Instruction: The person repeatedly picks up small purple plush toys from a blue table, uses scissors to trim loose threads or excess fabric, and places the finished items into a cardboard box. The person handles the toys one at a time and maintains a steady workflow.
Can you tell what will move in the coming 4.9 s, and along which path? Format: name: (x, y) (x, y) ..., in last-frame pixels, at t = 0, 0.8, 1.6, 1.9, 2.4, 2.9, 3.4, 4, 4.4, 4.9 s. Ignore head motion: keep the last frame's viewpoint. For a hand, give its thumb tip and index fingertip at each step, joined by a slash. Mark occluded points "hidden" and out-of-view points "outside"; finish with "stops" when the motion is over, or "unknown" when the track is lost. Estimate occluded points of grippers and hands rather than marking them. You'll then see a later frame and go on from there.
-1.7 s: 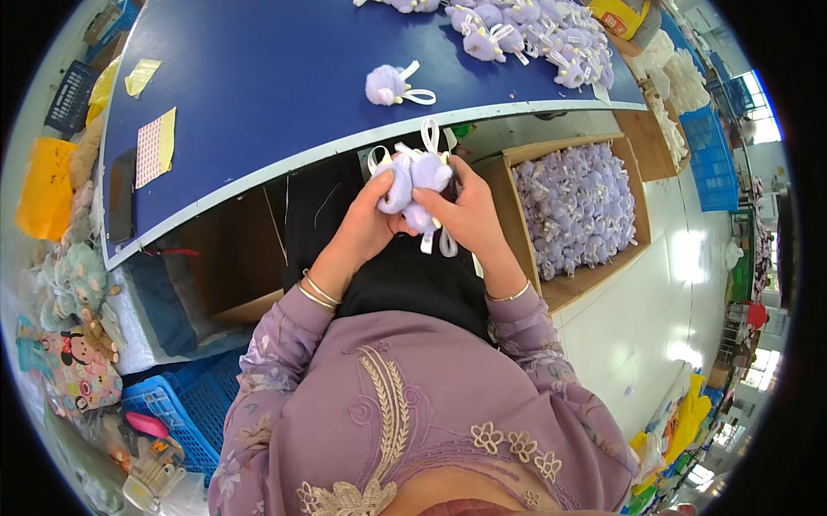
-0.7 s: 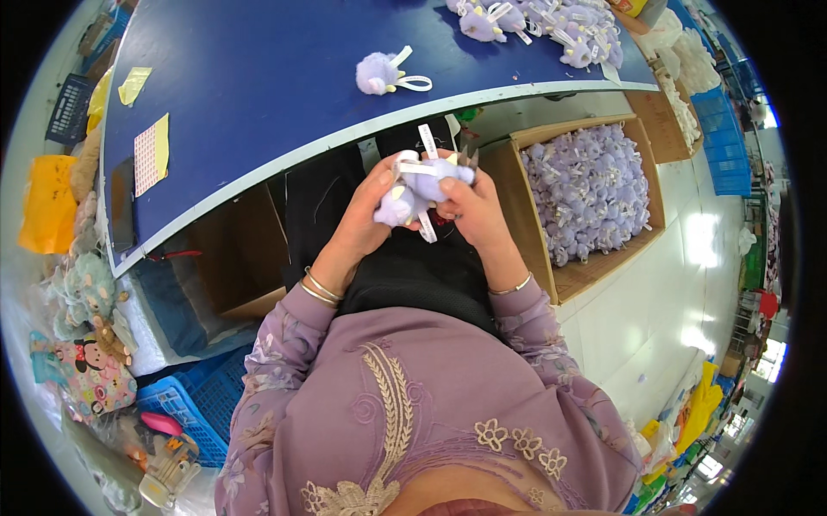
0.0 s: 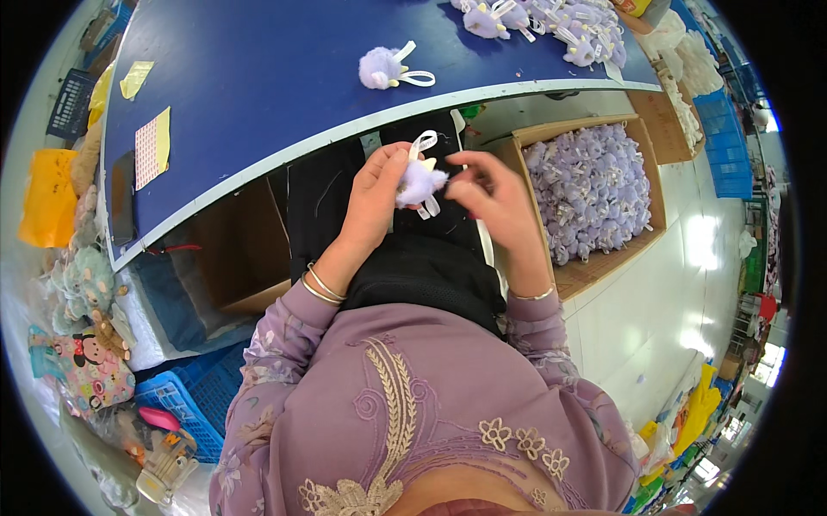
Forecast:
thread snips with pink cord: (566, 174) (638, 196) (369, 253) (392, 229) (454, 168) (465, 171) (472, 193) (481, 160) (541, 152) (579, 95)
small purple plush toy: (417, 182) (646, 137) hidden hidden hidden hidden hidden hidden hidden hidden
small purple plush toy: hidden (430, 238) (361, 169) (383, 172) (412, 170) (423, 173) (415, 181) (434, 181) (496, 160) hidden
small purple plush toy: (380, 68) (380, 68) (380, 68) (380, 68) (380, 68) (380, 68) (380, 68) (380, 68) (380, 68) (405, 71)
left hand: (397, 151)/(418, 152) (437, 253)/(451, 236) (349, 152)/(367, 147) (367, 164)/(385, 146) (411, 190)/(414, 141) (420, 168)/(428, 158) (402, 165)/(426, 191) (404, 151)/(435, 170) (439, 168)/(438, 140) (420, 79)/(416, 60)
right hand: (457, 183)/(458, 163) (647, 167)/(634, 157) (367, 257)/(368, 250) (394, 226)/(394, 227) (422, 175)/(424, 157) (428, 184)/(433, 162) (438, 196)/(432, 169) (452, 163)/(457, 169) (516, 145)/(519, 146) (561, 89)/(548, 88)

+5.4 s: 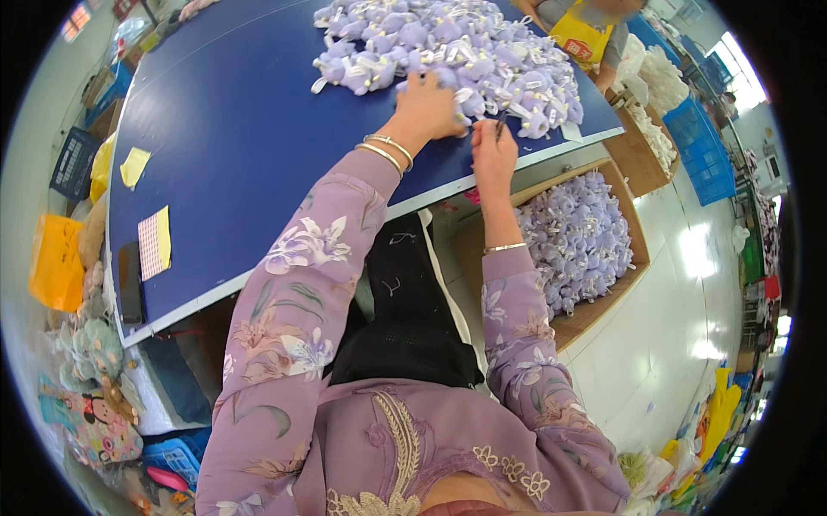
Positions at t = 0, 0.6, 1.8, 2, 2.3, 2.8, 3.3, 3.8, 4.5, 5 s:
thread snips with pink cord: (500, 128) (496, 148) (440, 246) (444, 249) (434, 256) (452, 252) (412, 277) (413, 273) (411, 270) (461, 239)
small purple plush toy: hidden (356, 159) (394, 243) (395, 259) (387, 264) (372, 266) (377, 265) stops
small purple plush toy: hidden (376, 191) (413, 299) (411, 302) (410, 301) (402, 301) (409, 304) stops
left hand: (454, 131)/(445, 96) (372, 174)/(381, 161) (395, 276)/(402, 245) (400, 284)/(397, 233) (402, 287)/(402, 242) (369, 263)/(389, 264) (375, 265)/(390, 257) (379, 265)/(392, 258) (380, 265)/(393, 259) (382, 265)/(398, 262)
right hand: (488, 120)/(474, 130) (479, 138)/(464, 145) (416, 252)/(416, 262) (420, 257)/(420, 266) (408, 263)/(411, 273) (444, 235)/(436, 244) (406, 293)/(416, 285) (408, 288)/(417, 280) (407, 284)/(414, 277) (423, 253)/(427, 257)

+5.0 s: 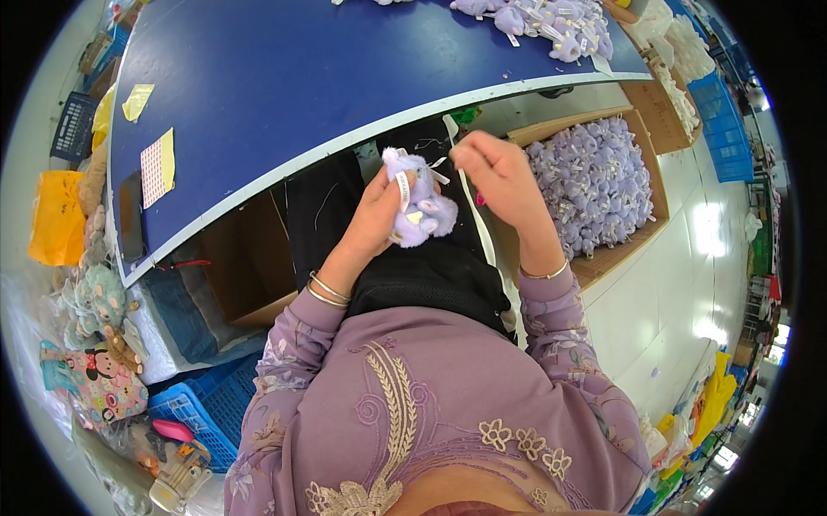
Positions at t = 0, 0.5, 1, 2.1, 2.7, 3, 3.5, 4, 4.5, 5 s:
thread snips with pink cord: (495, 146) (543, 121) (489, 154) (469, 165) (475, 142) (474, 165) (502, 145) (632, 166) (460, 179) (472, 183)
small purple plush toy: (411, 227) (406, 227) (403, 227) (408, 240) (411, 241) (407, 235) (412, 239) (400, 212) (390, 196) (395, 217)
small purple plush toy: (407, 173) (406, 174) (407, 173) (434, 184) (427, 175) (415, 167) (446, 156) hidden hidden hidden
small purple plush toy: (439, 214) (438, 217) (440, 219) (443, 241) (444, 243) (441, 239) (444, 242) (433, 205) (430, 177) (445, 179)
left hand: (409, 171)/(425, 170) (396, 166)/(425, 168) (386, 159)/(429, 160) (416, 175)/(450, 185) (427, 192)/(447, 189) (416, 178)/(443, 190) (425, 181)/(447, 194) (382, 154)/(419, 169) (358, 146)/(408, 149) (400, 177)/(404, 176)
right hand: (455, 156)/(459, 162) (518, 122)/(512, 129) (469, 156)/(461, 153) (445, 170)/(446, 168) (457, 146)/(455, 152) (448, 175)/(446, 166) (477, 159)/(472, 162) (609, 159)/(611, 153) (437, 190)/(434, 164) (463, 170)/(446, 172)

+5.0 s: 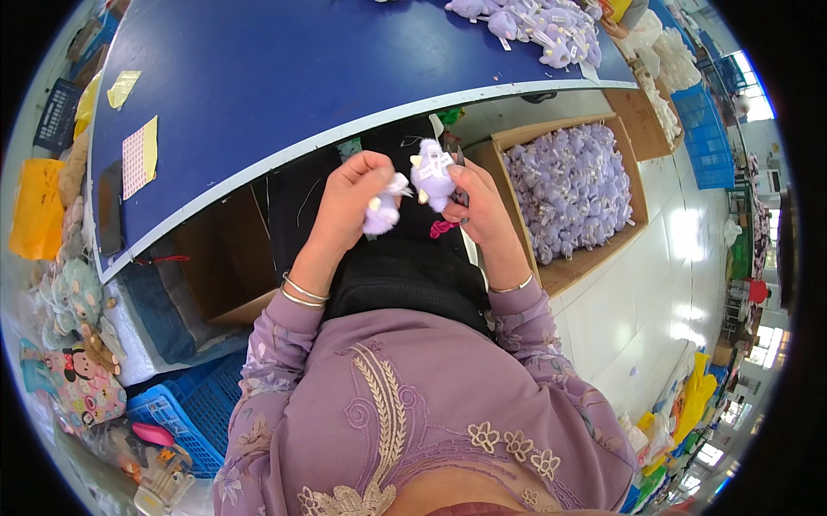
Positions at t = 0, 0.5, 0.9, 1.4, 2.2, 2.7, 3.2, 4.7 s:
thread snips with pink cord: (460, 181) (456, 162) (465, 175) (466, 172) (462, 182) (611, 183) (476, 162) (434, 179)
small purple plush toy: (381, 213) (400, 217) (393, 219) (397, 225) (393, 224) (398, 203) (408, 188) (396, 180)
small purple plush toy: (433, 175) (431, 172) (441, 173) (438, 155) (411, 173) hidden hidden hidden
left hand: (388, 173)/(392, 172) (424, 201)/(413, 197) (406, 180)/(409, 186) (423, 197)/(417, 166) (401, 183)/(411, 169) (392, 165)/(408, 155) (395, 187)/(405, 140) (396, 182)/(401, 153)
right hand: (452, 167)/(434, 169) (446, 164)/(431, 166) (463, 162)/(431, 169) (432, 178)/(446, 153) (432, 188)/(433, 175) (594, 174)/(590, 170) (460, 162)/(446, 172) (407, 189)/(424, 196)

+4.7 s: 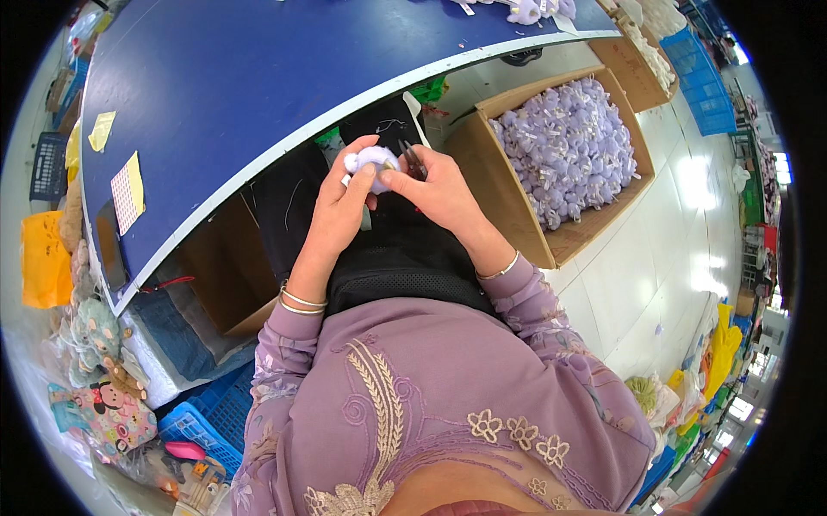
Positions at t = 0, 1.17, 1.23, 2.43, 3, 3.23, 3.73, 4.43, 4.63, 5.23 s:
thread snips with pink cord: (412, 161) (416, 170) (417, 170) (424, 177) (423, 170) (427, 159) (432, 156) (438, 155) (437, 155) (425, 159)
small purple plush toy: (373, 169) (384, 186) (384, 186) (379, 190) (378, 182) (385, 170) (393, 170) stops
left hand: (373, 171)/(375, 140) (388, 191)/(396, 166) (394, 191)/(396, 170) (395, 197)/(392, 178) (391, 182)/(385, 163) (369, 168)/(366, 161) (389, 182)/(378, 176) (374, 174)/(370, 175) (381, 172)/(377, 176) (367, 163)/(382, 146)
right hand: (386, 176)/(405, 180) (408, 185)/(410, 185) (408, 185)/(411, 185) (406, 199)/(405, 200) (406, 187)/(408, 187) (406, 178)/(412, 177) (407, 172)/(411, 171) (408, 170)/(416, 171) (409, 170)/(418, 173) (417, 167)/(414, 184)

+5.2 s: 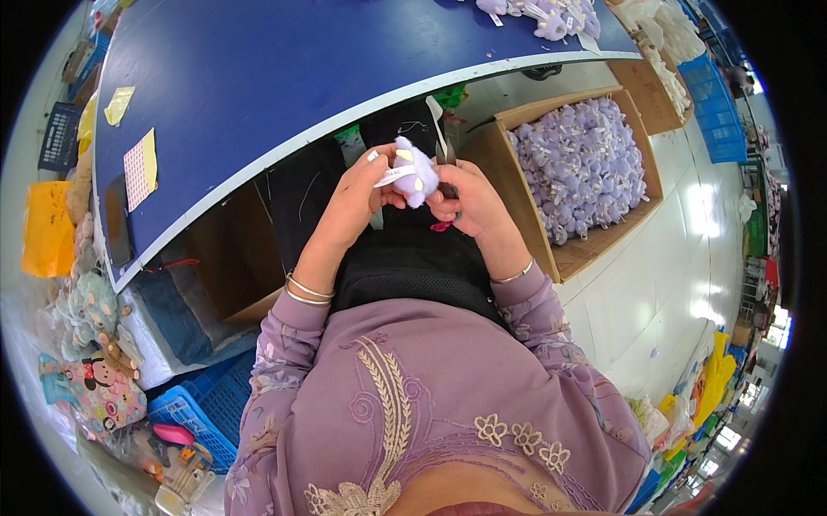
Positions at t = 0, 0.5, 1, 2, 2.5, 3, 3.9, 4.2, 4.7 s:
thread snips with pink cord: (446, 164) (450, 164) (466, 153) (530, 32) (506, 27) (517, 23) (433, 143) (464, 130) (519, 119)
bunch of purple plush toys: hidden hidden hidden outside outside (320, 46) (367, 166) (368, 170) (377, 174)
left hand: (389, 162)/(404, 147) (401, 165)/(405, 153) (403, 163)/(412, 153) (383, 15)/outside outside (334, 63)/(328, 32) (372, 165)/(386, 127) (354, 163)/(380, 129) (356, 156)/(387, 137)
right hand: (437, 170)/(432, 187) (439, 157)/(429, 169) (444, 159)/(440, 160) (516, 23)/(501, 33) (493, 17)/(486, 29) (503, 17)/(492, 25) (411, 145)/(418, 148) (444, 133)/(441, 145) (496, 116)/(498, 121)

